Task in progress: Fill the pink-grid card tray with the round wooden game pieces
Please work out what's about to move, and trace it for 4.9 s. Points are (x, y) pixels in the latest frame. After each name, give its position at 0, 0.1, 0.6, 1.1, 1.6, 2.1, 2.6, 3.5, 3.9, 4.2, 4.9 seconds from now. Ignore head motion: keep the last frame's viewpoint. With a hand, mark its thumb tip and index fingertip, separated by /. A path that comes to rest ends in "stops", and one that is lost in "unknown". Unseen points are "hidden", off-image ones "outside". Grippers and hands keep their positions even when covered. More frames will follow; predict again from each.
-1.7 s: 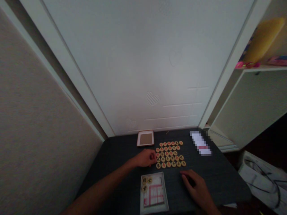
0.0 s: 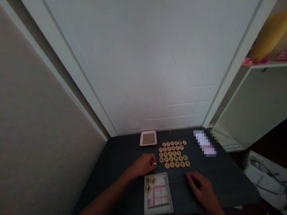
round wooden game piece with dark character: (154, 164) (155, 164) (159, 176) stops
left hand: (156, 168)/(156, 166) (157, 167)/(157, 164) (161, 176)/(161, 176) (155, 184)/(159, 176) (152, 183)/(156, 179) (150, 192)/(153, 181) (151, 186)/(155, 180) (156, 183)/(159, 178) (156, 182)/(157, 178) (156, 181)/(157, 177) (148, 169)/(148, 171)
right hand: (188, 178)/(185, 176) (188, 178)/(185, 177) (181, 180)/(179, 178) (163, 178)/(163, 180) (162, 178)/(161, 182) (164, 181)/(160, 182) (163, 184)/(159, 182) (191, 168)/(187, 164) (188, 157)/(186, 155) (183, 150)/(181, 148) (181, 142)/(179, 142)

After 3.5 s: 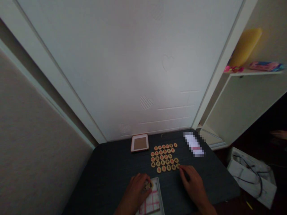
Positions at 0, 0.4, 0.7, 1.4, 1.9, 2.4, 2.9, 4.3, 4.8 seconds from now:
left hand: (148, 192)/(151, 186) (148, 190)/(149, 185) (148, 189)/(149, 185) (139, 177)/(140, 179) (142, 191)/(143, 181) (143, 192)/(147, 183) (142, 200)/(146, 185) (135, 176)/(137, 179) (135, 177)/(136, 181)
right hand: (181, 172)/(179, 168) (179, 162)/(177, 159) (174, 154)/(173, 152) (172, 146)/(170, 146) (166, 157)/(165, 158) (154, 190)/(151, 191) (156, 191)/(151, 188) (172, 144)/(171, 143) (171, 140)/(170, 140)

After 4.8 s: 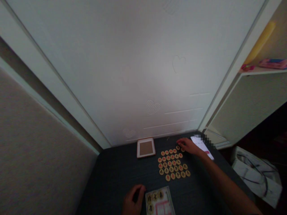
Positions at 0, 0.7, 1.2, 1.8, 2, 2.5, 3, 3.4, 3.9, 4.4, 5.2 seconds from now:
round wooden game piece with dark character: (178, 148) (178, 144) (173, 181) (164, 202) (165, 200) (163, 197) (165, 202) outside outside outside hidden
left hand: (145, 187)/(146, 189) (144, 187)/(145, 189) (146, 189)/(147, 187) (165, 205)/(165, 200) (166, 207)/(166, 196) (165, 203)/(164, 192) outside/(150, 200) outside/(153, 207) outside/(154, 211) outside/(152, 213) outside/(150, 200)
right hand: (179, 144)/(177, 144) (177, 144)/(178, 144) (174, 187)/(170, 178) (166, 210)/(163, 199) (167, 207)/(164, 197) (167, 202)/(164, 194) (164, 204)/(164, 200) outside/(158, 213) outside outside (172, 203)/(170, 200)

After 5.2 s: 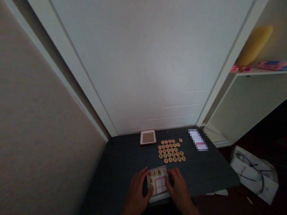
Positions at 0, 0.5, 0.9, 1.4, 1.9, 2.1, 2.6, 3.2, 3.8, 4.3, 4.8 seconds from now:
left hand: (149, 187)/(150, 174) (150, 184)/(151, 171) (149, 183)/(151, 173) (148, 186)/(151, 175) (148, 184)/(151, 174) (147, 183)/(150, 173) (149, 181)/(150, 172) (149, 182)/(151, 172) (150, 185)/(153, 180) (150, 182)/(151, 178) (144, 177)/(145, 174)
right hand: (167, 177)/(166, 175) (168, 180)/(169, 183) (167, 179)/(168, 183) (168, 179)/(168, 183) (167, 178)/(168, 182) (168, 178)/(168, 182) (168, 178)/(168, 181) (168, 180)/(169, 183) (169, 179)/(169, 183) (175, 171)/(173, 172) (183, 145)/(181, 143)

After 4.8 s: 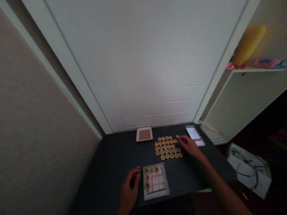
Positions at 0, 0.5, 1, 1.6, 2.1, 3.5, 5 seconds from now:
left hand: (140, 175)/(140, 171) (133, 173)/(136, 175) (140, 176)/(140, 173) (145, 183)/(150, 176) (145, 183)/(150, 177) (146, 182)/(148, 176) (155, 174)/(158, 165)
right hand: (180, 141)/(178, 139) (174, 140)/(172, 140) (175, 142)/(174, 143) (180, 142)/(179, 143) (178, 144)/(178, 145) (159, 177)/(157, 176) (165, 174)/(169, 180)

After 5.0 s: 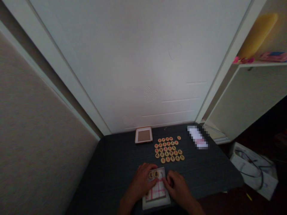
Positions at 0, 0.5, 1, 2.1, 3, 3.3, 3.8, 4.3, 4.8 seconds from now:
round wooden game piece with dark character: (182, 158) (182, 158) (182, 158) (182, 158) (182, 157) (184, 160) (168, 164) (166, 168) (173, 171)
left hand: (154, 180)/(158, 170) (156, 158)/(159, 155) (155, 152)/(156, 157) (164, 145)/(165, 142) (178, 147)/(178, 148) (176, 149)/(176, 149) (171, 166)/(169, 164) (166, 171)/(168, 166) (143, 198)/(145, 184)
right hand: (165, 179)/(169, 186) (170, 173)/(174, 181) (177, 167)/(175, 170) (182, 166)/(180, 165) (185, 160)/(182, 156) (185, 164)/(183, 160) (172, 173)/(168, 165) (167, 172)/(165, 166) (174, 169)/(174, 171)

